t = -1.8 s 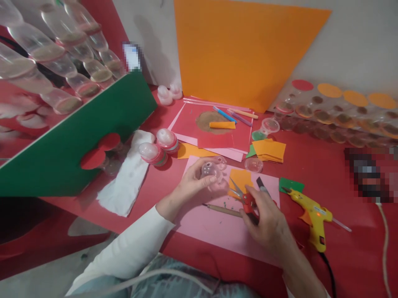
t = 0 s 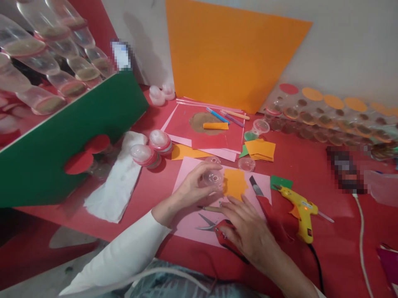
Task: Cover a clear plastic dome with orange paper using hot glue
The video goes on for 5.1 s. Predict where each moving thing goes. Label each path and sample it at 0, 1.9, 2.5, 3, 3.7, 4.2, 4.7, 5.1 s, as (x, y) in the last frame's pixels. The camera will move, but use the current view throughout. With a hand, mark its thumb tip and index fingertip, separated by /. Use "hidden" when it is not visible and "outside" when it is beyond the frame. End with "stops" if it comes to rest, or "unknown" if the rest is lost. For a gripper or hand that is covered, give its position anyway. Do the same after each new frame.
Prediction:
clear plastic dome cup: (212, 179) (215, 173) (215, 163) (215, 179) (211, 170) (228, 172) (282, 186) (290, 191)
yellow hot glue gun: (303, 207) (361, 224) (273, 194) (265, 204) (282, 199) (310, 187) outside outside
small green paper scrap: (282, 182) (333, 179) (252, 167) (235, 183) (231, 170) (243, 171) (288, 185) (282, 186)
left hand: (223, 189)/(222, 170) (219, 181)/(216, 166) (219, 167)/(216, 158) (210, 177)/(224, 182) (208, 163)/(219, 171) (234, 167)/(233, 175) (307, 176)/(285, 190) (307, 186)/(292, 189)
right hand: (221, 217)/(217, 206) (332, 221)/(324, 215) (252, 198)/(246, 196) (248, 210)/(242, 210) (262, 207)/(258, 204) (305, 189)/(290, 188) (382, 212)/(360, 209) (392, 216)/(359, 211)

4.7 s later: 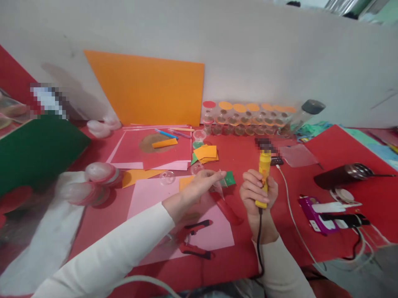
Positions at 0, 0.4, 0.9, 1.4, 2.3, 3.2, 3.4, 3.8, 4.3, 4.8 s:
clear plastic dome cup: (215, 182) (222, 183) (181, 196) (170, 195) (166, 201) (170, 202) stops
yellow hot glue gun: (264, 171) (265, 172) (238, 198) (226, 206) (244, 187) (214, 183) (199, 188) (189, 191) (188, 191) (197, 193)
left hand: (227, 168)/(221, 184) (230, 175)/(227, 181) (174, 192)/(188, 188) (160, 195)/(175, 189) (165, 208)/(165, 190) (201, 224)/(203, 204) (215, 217)/(219, 211) (202, 203)/(212, 193) (202, 206)/(211, 210) (206, 210)/(209, 218)
right hand: (270, 178)/(264, 180) (271, 178)/(263, 182) (237, 195)/(236, 195) (238, 200)/(230, 198) (234, 204)/(233, 207) (211, 203)/(210, 189) (208, 204)/(210, 181) (202, 214)/(199, 192) (234, 193)/(226, 185) (230, 185)/(226, 173)

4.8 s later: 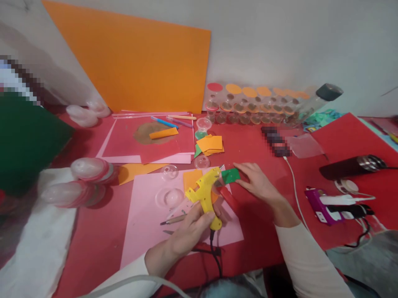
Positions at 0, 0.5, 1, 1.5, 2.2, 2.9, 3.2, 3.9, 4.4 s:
small green paper scrap: (231, 175) (235, 181) (221, 180) (209, 180) (223, 170) (230, 172) (235, 177) (236, 179) (239, 180)
left hand: (216, 209)/(218, 216) (215, 209)/(214, 216) (215, 207)/(213, 215) (215, 211)/(214, 220) (215, 217)/(216, 225) (216, 215)/(214, 224) (212, 217)/(209, 225) stops
right hand: (236, 178)/(231, 166) (239, 174)/(238, 174) (234, 189)/(227, 190) (215, 198)/(204, 184) (229, 183)/(218, 170) (237, 175)/(227, 173) (236, 176)/(227, 171) (236, 177)/(228, 174) (236, 174)/(239, 181)

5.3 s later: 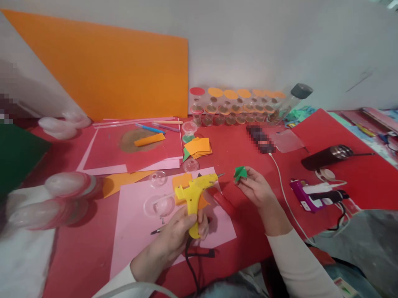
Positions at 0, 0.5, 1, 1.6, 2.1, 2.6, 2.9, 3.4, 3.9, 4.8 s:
yellow hot glue gun: (193, 192) (194, 194) (194, 194) (195, 195) (193, 194) (199, 201) (197, 202) (196, 200) (198, 201) hidden
small green paper scrap: hidden hidden (226, 178) (227, 177) (254, 167) (248, 171) (228, 179) (235, 173) (227, 176) (234, 172)
left hand: (199, 214)/(199, 227) (199, 217)/(199, 229) (200, 217)/(200, 229) (202, 219)/(201, 230) (199, 218)/(198, 230) (204, 220)/(202, 229) (201, 218)/(201, 225) stops

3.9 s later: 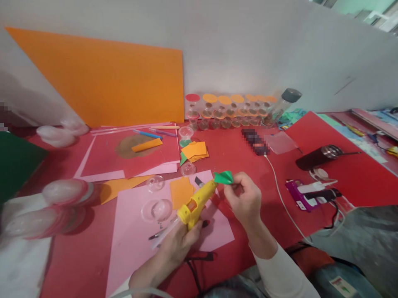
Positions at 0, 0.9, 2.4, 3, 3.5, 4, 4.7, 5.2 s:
yellow hot glue gun: (196, 204) hidden (185, 192) stops
small green paper scrap: (223, 178) (229, 175) (215, 176) (215, 178) (205, 179) (200, 184) (195, 185) (204, 178)
right hand: (231, 181)/(231, 189) (232, 180)/(232, 184) (222, 180)/(219, 188) (218, 181)/(219, 189) (205, 185)/(207, 190) (203, 188)/(206, 196) (207, 186)/(198, 190) (209, 183)/(205, 188)

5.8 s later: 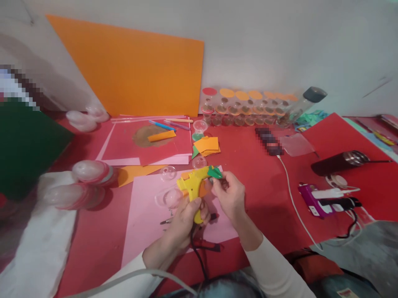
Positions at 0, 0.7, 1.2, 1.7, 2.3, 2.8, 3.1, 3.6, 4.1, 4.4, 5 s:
yellow hot glue gun: (193, 182) (192, 182) (193, 182) (211, 197) (230, 206) (231, 207) (228, 204) (227, 207) (229, 207) (229, 207) (202, 184)
small green paper scrap: (215, 172) (214, 172) (220, 170) (247, 166) (244, 174) (239, 177) (244, 175) (229, 185) (239, 176) (236, 167) (299, 223)
left hand: (208, 195)/(200, 213) (206, 195)/(199, 215) (206, 194)/(197, 214) (208, 209)/(202, 215) (208, 209)/(209, 218) (209, 212)/(209, 218) (208, 210)/(208, 217) (206, 209)/(208, 215) (198, 209)/(209, 215) (211, 210)/(210, 215) (209, 202)/(205, 213)
right hand: (215, 178)/(214, 182) (214, 177)/(215, 183) (218, 173)/(220, 179) (243, 169)/(245, 172) (242, 176)/(241, 178) (243, 174)/(240, 178) (247, 175)/(243, 179) (240, 182)/(236, 190) (242, 175)/(241, 179) (237, 171)/(238, 172) (288, 223)/(290, 224)

